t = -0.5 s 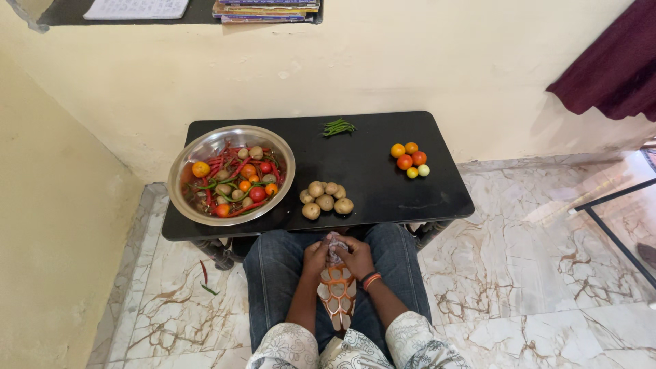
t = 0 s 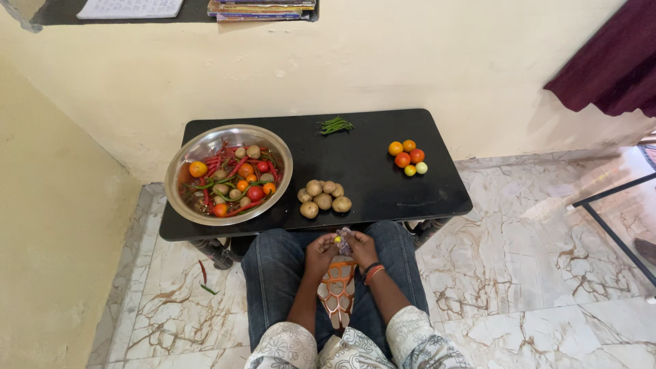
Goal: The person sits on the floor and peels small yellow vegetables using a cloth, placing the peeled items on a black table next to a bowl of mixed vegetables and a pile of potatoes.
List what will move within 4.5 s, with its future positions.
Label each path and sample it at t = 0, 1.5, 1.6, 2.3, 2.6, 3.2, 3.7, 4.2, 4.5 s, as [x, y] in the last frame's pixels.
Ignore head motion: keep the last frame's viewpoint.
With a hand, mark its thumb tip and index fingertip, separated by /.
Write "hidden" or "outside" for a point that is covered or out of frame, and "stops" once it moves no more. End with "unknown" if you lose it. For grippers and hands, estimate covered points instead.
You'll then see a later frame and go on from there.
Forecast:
small yellow tomato: [338, 240] [327, 236] [328, 236] [334, 234] [326, 236] [327, 231] [328, 228] [355, 210] [388, 187]
small purple patterned cloth: [343, 244] [335, 244] [334, 244] [336, 244] [333, 241] [335, 242] [336, 242] [361, 233] [398, 202]
left hand: [342, 238]/[342, 229] [333, 229]/[326, 224] [334, 231]/[331, 223] [336, 233]/[331, 223] [334, 232]/[331, 220] [337, 229]/[338, 227] [329, 223]/[325, 216] [353, 217]/[352, 208] [354, 209]/[352, 199]
right hand: [345, 233]/[341, 235] [340, 248]/[332, 230] [342, 250]/[332, 231] [341, 244]/[331, 228] [341, 248]/[332, 228] [342, 248]/[333, 230] [340, 249]/[330, 232] [361, 216]/[354, 216] [387, 196]/[389, 191]

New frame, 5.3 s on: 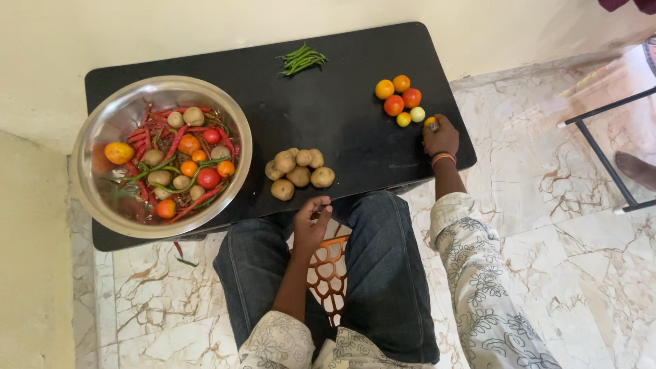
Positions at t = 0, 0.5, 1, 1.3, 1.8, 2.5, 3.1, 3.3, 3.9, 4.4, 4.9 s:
small purple patterned cloth: [435, 127] [436, 125] [435, 125] [436, 128] [351, 188] [327, 191] [331, 191] [333, 194] [332, 204] [323, 227] [326, 234]
small brown potato: [181, 181] [181, 181] [181, 181] [181, 181] [181, 181] [181, 181] [181, 172] [172, 175] [184, 174] [303, 220] [310, 224]
left hand: [330, 208]/[327, 199] [331, 209]/[330, 200] [329, 208]/[328, 201] [329, 209]/[328, 201] [296, 199]/[295, 190] [167, 191]/[155, 180] [180, 177]/[178, 166] [174, 180]/[170, 167] [194, 182]/[179, 167] [309, 228]/[301, 208] [315, 233]/[307, 215]
right hand: [425, 127]/[435, 116] [425, 126]/[434, 115] [424, 128]/[432, 113] [425, 130]/[443, 112] [357, 191]/[351, 176] [325, 190]/[323, 184] [338, 196]/[329, 178] [340, 197]/[330, 178] [335, 207]/[325, 189] [336, 235]/[321, 213] [338, 236]/[322, 218]

